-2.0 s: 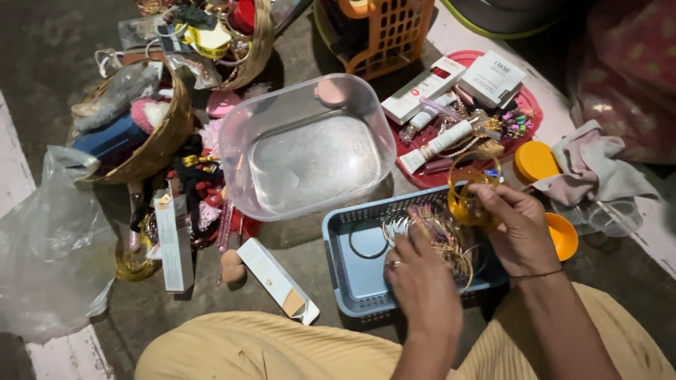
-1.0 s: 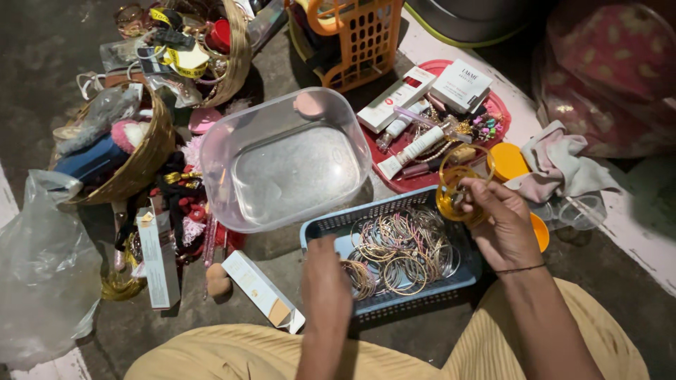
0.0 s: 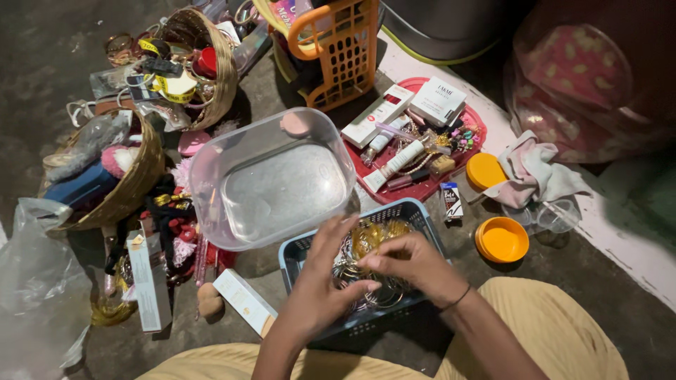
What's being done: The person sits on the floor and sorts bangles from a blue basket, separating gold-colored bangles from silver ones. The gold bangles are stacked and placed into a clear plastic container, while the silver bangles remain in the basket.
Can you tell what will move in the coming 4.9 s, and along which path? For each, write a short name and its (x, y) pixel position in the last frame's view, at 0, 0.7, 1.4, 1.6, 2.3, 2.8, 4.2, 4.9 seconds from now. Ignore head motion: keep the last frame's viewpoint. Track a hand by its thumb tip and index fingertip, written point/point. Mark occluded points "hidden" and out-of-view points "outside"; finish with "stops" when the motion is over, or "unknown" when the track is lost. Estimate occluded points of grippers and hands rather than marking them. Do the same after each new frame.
stack of gold bangles: (380, 239) (430, 203) (435, 207) (435, 207) (434, 205) (433, 206) (434, 207) (428, 207)
pile of thin silver and copper bangles: (370, 277) (376, 265) (393, 262) (377, 267) (379, 269) (380, 268) (376, 273) (383, 269)
left hand: (370, 283)/(350, 217) (392, 286)/(393, 256) (371, 282)/(378, 259) (393, 289)/(408, 261) (399, 269)/(406, 237) (354, 287)/(345, 268) (340, 285)/(323, 257) (379, 289)/(369, 252)
right hand: (369, 264)/(361, 266) (426, 210)/(416, 211) (432, 210)/(418, 210) (430, 210)/(416, 210) (432, 207)/(419, 208) (432, 207)/(420, 210) (431, 210)/(418, 211) (428, 214)/(415, 214)

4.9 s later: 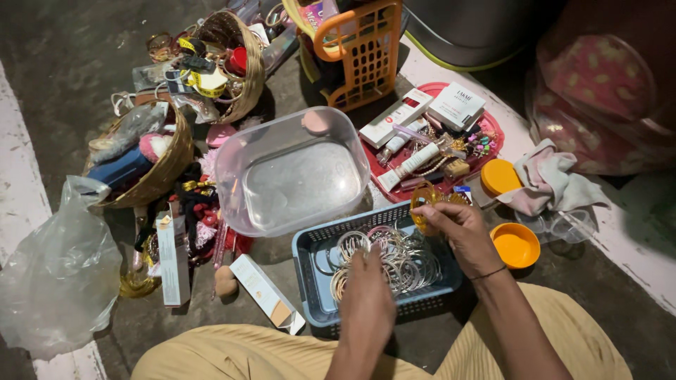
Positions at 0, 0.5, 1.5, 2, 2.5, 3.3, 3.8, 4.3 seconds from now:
stack of gold bangles: (431, 207) (433, 209) (433, 208) (421, 210) (402, 220) (406, 221) (375, 238) (366, 241)
small bunch of patterned metallic bangles: hidden hidden hidden (284, 247) (302, 248) (329, 251) (327, 239) (319, 242)
pile of thin silver and copper bangles: (382, 262) (381, 264) (387, 263) (362, 269) stops
left hand: (377, 281)/(371, 245) (328, 267)/(329, 256) (345, 256)/(340, 255) (273, 237)/(282, 240) (325, 264)/(326, 261) (333, 260)/(318, 259) (336, 243)/(345, 232) (334, 246)/(338, 246)
right hand: (430, 213)/(418, 213) (430, 211)/(420, 211) (432, 211)/(421, 212) (416, 213)/(407, 212) (396, 228)/(386, 229) (399, 226)/(391, 229) (363, 254)/(355, 254) (341, 271)/(338, 259)

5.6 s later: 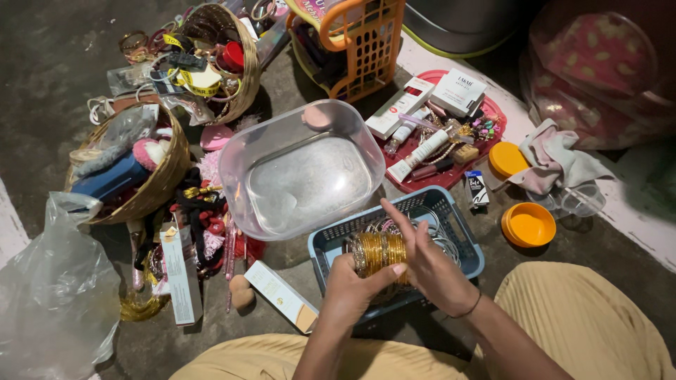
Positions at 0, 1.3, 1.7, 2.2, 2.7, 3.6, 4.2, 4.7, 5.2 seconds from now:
stack of gold bangles: (382, 254) (369, 244) (374, 239) (372, 243) (374, 246) (379, 264) (409, 255) (403, 256) (402, 254)
small bunch of patterned metallic bangles: (356, 254) (340, 248) (339, 246) (344, 248) (345, 247) (338, 240) (308, 236) (341, 245) (340, 250)
left hand: (400, 271)/(397, 260) (380, 255)/(382, 246) (379, 255)/(384, 248) (380, 263)/(386, 265) (378, 265)/(385, 266) (369, 250)/(373, 256) (340, 232)/(343, 234) (373, 250)/(370, 242) (373, 249)/(376, 246)
right hand: (427, 219)/(386, 203) (391, 249)/(395, 207) (411, 238)/(405, 211) (399, 249)/(395, 228) (397, 257)/(405, 241) (392, 276)/(382, 227) (437, 218)/(399, 205) (438, 209)/(387, 208) (442, 211)/(392, 206)

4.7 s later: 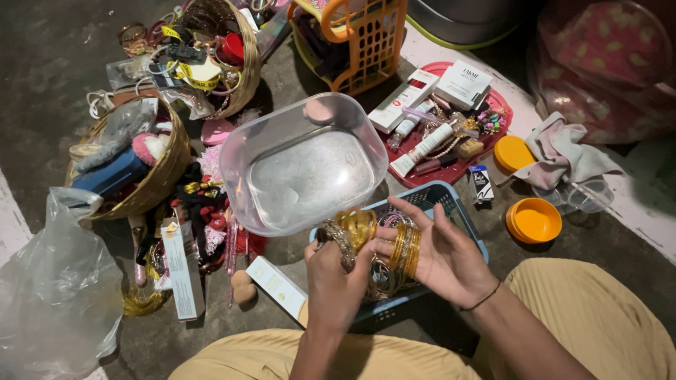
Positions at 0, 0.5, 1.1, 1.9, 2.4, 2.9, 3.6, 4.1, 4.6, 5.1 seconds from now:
stack of gold bangles: (404, 249) (402, 247) (433, 216) (395, 272) (388, 255) (384, 246) (381, 243) (385, 242) (388, 238) (390, 236)
small bunch of patterned metallic bangles: (340, 239) (339, 243) (345, 242) (357, 263) (330, 226) (345, 236) (346, 242) (350, 240) (354, 239) (353, 234)
left hand: (373, 243)/(370, 235) (373, 242)/(376, 239) (376, 252)/(378, 254) (385, 278)/(377, 264) (345, 226)/(357, 230) (358, 234)/(366, 244) (371, 248)/(374, 241) (373, 246)/(377, 243) (372, 245)/(377, 249) (366, 242)/(374, 245)
right hand: (440, 200)/(388, 200) (444, 203)/(392, 198) (415, 228)/(414, 211) (395, 275)/(373, 240) (383, 268)/(379, 217) (380, 264)/(382, 204) (377, 269)/(378, 202) (376, 269)/(376, 204) (377, 260)/(378, 209) (380, 254)/(384, 206)

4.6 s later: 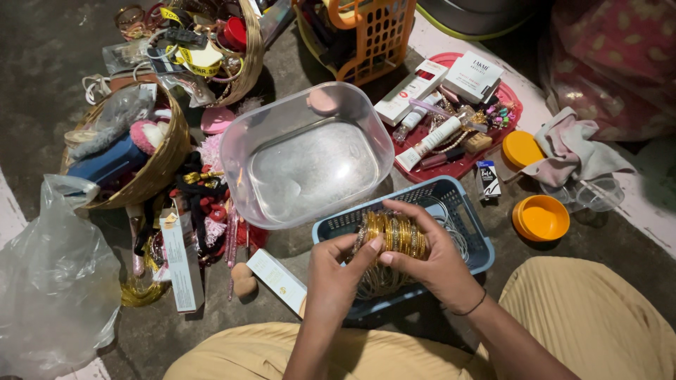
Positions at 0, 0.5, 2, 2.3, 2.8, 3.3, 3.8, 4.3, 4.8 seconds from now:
stack of gold bangles: (394, 235) (396, 233) (411, 230) (412, 233) (407, 233) (399, 234) (395, 243) (405, 237) (404, 237)
small bunch of patterned metallic bangles: (359, 236) (358, 231) (348, 236) (341, 228) (339, 233) (354, 240) (354, 243) (346, 236) (342, 229)
left hand: (377, 243)/(382, 247) (372, 240)/(379, 242) (367, 241)/(368, 240) (356, 237)/(357, 235) (377, 249)/(357, 244) (393, 256)/(378, 237) (393, 257)/(377, 243) (368, 235)/(370, 237) (362, 232)/(372, 233)
right hand: (383, 259)/(384, 205) (386, 252)/(391, 202) (404, 245)/(400, 204) (457, 207)/(409, 180) (422, 256)/(400, 184) (405, 256)/(398, 189) (413, 243)/(397, 191) (454, 207)/(396, 190) (460, 204)/(395, 191)

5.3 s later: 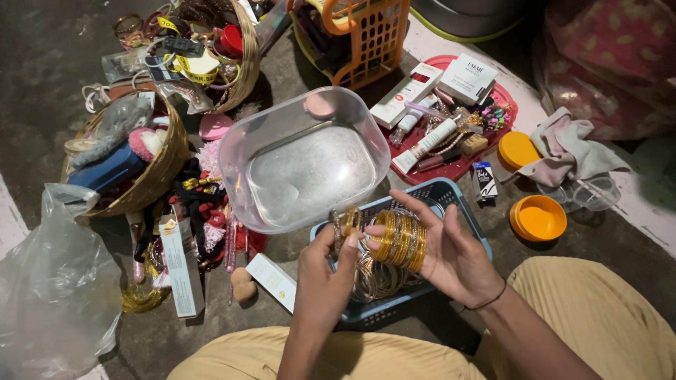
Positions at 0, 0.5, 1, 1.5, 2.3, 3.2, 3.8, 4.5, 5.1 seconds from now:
stack of gold bangles: (398, 239) (405, 234) (403, 235) (400, 239) (402, 238) (397, 244) (397, 245) (401, 242) (402, 255)
small bunch of patterned metallic bangles: (339, 233) (347, 232) (337, 229) (351, 238) (324, 240) (349, 243) (344, 242) (347, 253) (359, 262)
left hand: (356, 237)/(358, 237) (354, 233)/(361, 239) (355, 232)/(355, 234) (376, 244)/(377, 245) (334, 232)/(342, 228) (392, 255)/(387, 243) (386, 258)/(384, 253) (382, 273)/(374, 279) (388, 291)/(375, 289)
right hand: (456, 202)/(390, 194) (454, 206)/(396, 192) (447, 205)/(391, 192) (442, 209)/(388, 197) (449, 207)/(391, 195) (440, 214)/(383, 201) (435, 213)/(392, 199) (438, 218)/(399, 208) (445, 215)/(390, 219)

